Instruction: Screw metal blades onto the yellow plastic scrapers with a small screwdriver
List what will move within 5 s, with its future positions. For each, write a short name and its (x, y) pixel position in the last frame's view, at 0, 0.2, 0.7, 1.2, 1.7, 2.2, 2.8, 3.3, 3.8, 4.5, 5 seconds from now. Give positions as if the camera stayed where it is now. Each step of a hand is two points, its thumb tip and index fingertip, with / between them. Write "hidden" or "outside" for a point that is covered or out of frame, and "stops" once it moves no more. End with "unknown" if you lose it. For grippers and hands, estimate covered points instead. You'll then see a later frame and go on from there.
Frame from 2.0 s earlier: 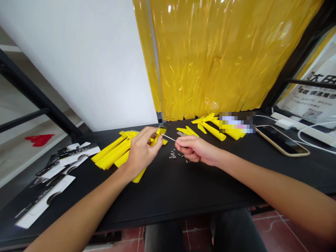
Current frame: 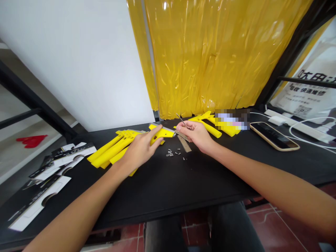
small screwdriver: (182, 121) (180, 125) (178, 139) (176, 141) (176, 134) (177, 129) (181, 121) (188, 124) (187, 132) (183, 127) (183, 128)
yellow plastic scraper with blade: (149, 148) (152, 156) (155, 167) (153, 167) (154, 163) (157, 155) (129, 150) (149, 155) (151, 158) (152, 161) (150, 162)
left hand: (161, 140)/(163, 127) (163, 138)/(165, 141) (175, 145)/(171, 154) (175, 148)/(170, 157) (172, 153)/(171, 156) (166, 153)/(173, 136) (154, 133)/(152, 138) (163, 137)/(164, 139) (162, 142)/(165, 145) (165, 144)/(167, 147) (164, 143)/(167, 146)
right hand: (177, 128)/(177, 130) (175, 131)/(176, 132) (171, 141)/(170, 142) (170, 144)/(170, 144) (169, 143)/(177, 144) (173, 137)/(183, 140) (184, 127)/(180, 119) (188, 115)/(189, 122) (182, 125)/(185, 132) (189, 115)/(187, 122) (188, 117)/(185, 123)

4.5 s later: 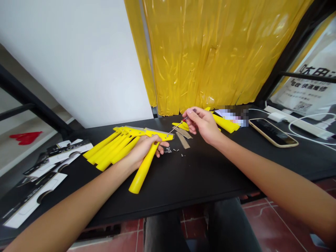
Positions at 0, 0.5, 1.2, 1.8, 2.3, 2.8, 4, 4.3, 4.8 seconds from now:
small screwdriver: (181, 123) (181, 123) (181, 124) (180, 126) (173, 129) stops
yellow plastic scraper with blade: (149, 157) (148, 158) (146, 158) (146, 159) (140, 150) (136, 149) stops
left hand: (163, 140)/(165, 143) (162, 140)/(165, 142) (164, 139)/(164, 144) (164, 137)/(163, 146) (155, 129)/(154, 137) (150, 130)/(145, 139) unknown
right hand: (188, 110)/(185, 118) (186, 112)/(184, 119) (186, 113)/(184, 120) (183, 122)/(181, 125) (173, 132)/(182, 130) (173, 128)/(182, 139) (172, 133)/(176, 138) (172, 134)/(176, 137) (172, 133)/(177, 134)

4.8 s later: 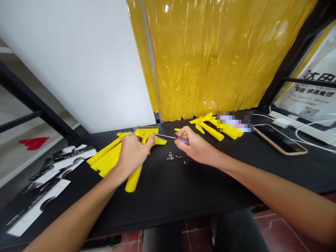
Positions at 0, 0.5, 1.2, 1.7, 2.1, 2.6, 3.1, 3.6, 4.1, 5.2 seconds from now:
small screwdriver: (176, 138) (174, 139) (175, 139) (175, 138) (175, 137) (174, 137) (175, 137) (175, 138) (175, 138) (207, 121)
left hand: (154, 137)/(149, 152) (154, 136)/(146, 150) (154, 136)/(145, 146) (153, 135)/(145, 145) (153, 135)/(147, 144) (152, 135)/(151, 140) (152, 134)/(153, 133) (153, 135)/(153, 135) (153, 134)/(152, 129) (159, 146)/(150, 126)
right hand: (175, 140)/(180, 141) (175, 141)/(180, 142) (176, 139)/(178, 142) (175, 140)/(177, 143) (175, 139)/(179, 141) (175, 140)/(178, 147) (175, 140)/(178, 144) (176, 135)/(181, 147) (175, 136)/(181, 149) (206, 118)/(206, 122)

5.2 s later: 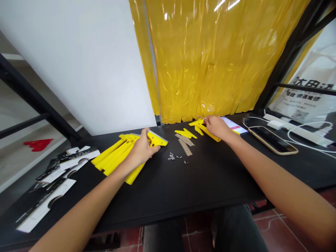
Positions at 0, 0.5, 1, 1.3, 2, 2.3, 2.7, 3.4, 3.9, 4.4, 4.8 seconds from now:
small screwdriver: (205, 123) (196, 127) (182, 133) (179, 134) (193, 132) (192, 130) (190, 134) (188, 136) (178, 139) (179, 141) (177, 145)
yellow plastic scraper with blade: (144, 155) (143, 157) (148, 147) stops
yellow plastic scraper: (210, 132) (205, 129) (170, 142) (163, 151) (154, 155) (154, 160) (154, 163) (155, 164) (155, 166) (155, 167) (152, 171)
metal blade: (185, 140) (185, 140) (185, 140) (185, 140) (185, 140) (185, 140) (185, 140) (186, 140) (172, 142) (172, 144) (170, 146)
left hand: (160, 147)/(151, 128) (157, 147)/(156, 133) (166, 137)/(172, 141) (164, 137)/(168, 144) (162, 134)/(163, 142) (167, 139)/(167, 147) (169, 143)/(169, 150) (170, 144)/(169, 150) (173, 147)/(170, 154) (172, 148)/(169, 157) (173, 148)/(170, 160)
right hand: (204, 120)/(204, 124) (200, 129)/(205, 133) (172, 140)/(167, 150) (176, 137)/(175, 149) (193, 137)/(194, 135) (194, 133)/(197, 135) (187, 137)/(188, 136) (188, 142)/(190, 142) (174, 146)/(180, 149) (172, 147)/(178, 150) (172, 150)/(177, 153)

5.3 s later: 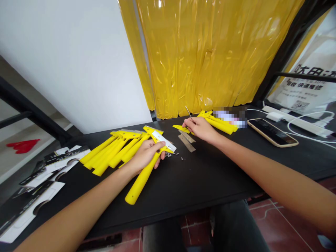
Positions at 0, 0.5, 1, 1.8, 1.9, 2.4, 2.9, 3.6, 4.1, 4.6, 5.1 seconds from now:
small screwdriver: (191, 117) (186, 126) (185, 122) (172, 133) (173, 132) (173, 140) (180, 144) (180, 124) (179, 125) (175, 129) (172, 136)
yellow plastic clamp plate: (181, 129) (180, 129) (177, 127) (169, 137) (170, 137) (185, 152) (185, 151) (177, 134) (176, 135) (168, 136) (167, 141)
right hand: (184, 121)/(183, 129) (182, 131)/(185, 128) (181, 126)/(183, 125) (171, 142)/(171, 135) (171, 142)/(168, 133) (172, 146)/(173, 144) (179, 154)/(182, 145) (177, 130)/(177, 132) (176, 136)/(179, 130) (172, 139)/(178, 137) (169, 141)/(170, 137)

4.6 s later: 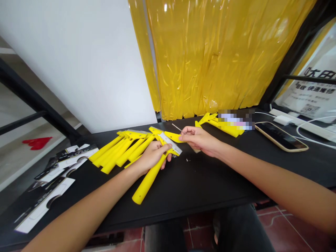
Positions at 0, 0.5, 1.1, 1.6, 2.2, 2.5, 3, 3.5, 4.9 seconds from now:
small screwdriver: (181, 131) (178, 137) (176, 139) (176, 140) (180, 141) (180, 141) (179, 141) (180, 142) (178, 149)
yellow plastic scraper: (154, 169) (154, 170) (155, 169) (154, 169) (154, 172) (154, 173) (153, 173) (153, 172) (158, 162)
metal blade: (171, 143) (172, 145) (173, 144) (173, 144) (177, 147) (178, 149) (176, 148) (177, 149) (164, 134)
yellow plastic clamp plate: (174, 137) (174, 142) (171, 144) (172, 146) (174, 148) (175, 151) (173, 151) (174, 152) (162, 138)
left hand: (173, 145)/(172, 157) (173, 145)/(171, 157) (171, 147)/(171, 156) (175, 148)/(171, 158) (174, 151)/(170, 159) (174, 154)/(171, 162) (173, 155)/(170, 162) (177, 152)/(171, 164) (168, 139)/(166, 147)
right hand: (178, 140)/(184, 139) (175, 142)/(176, 139) (173, 146)/(178, 144) (172, 148)/(173, 144) (174, 144)/(176, 146) (176, 148)/(177, 147) (174, 148)/(176, 147) (174, 150)/(177, 148) (178, 155)/(176, 156)

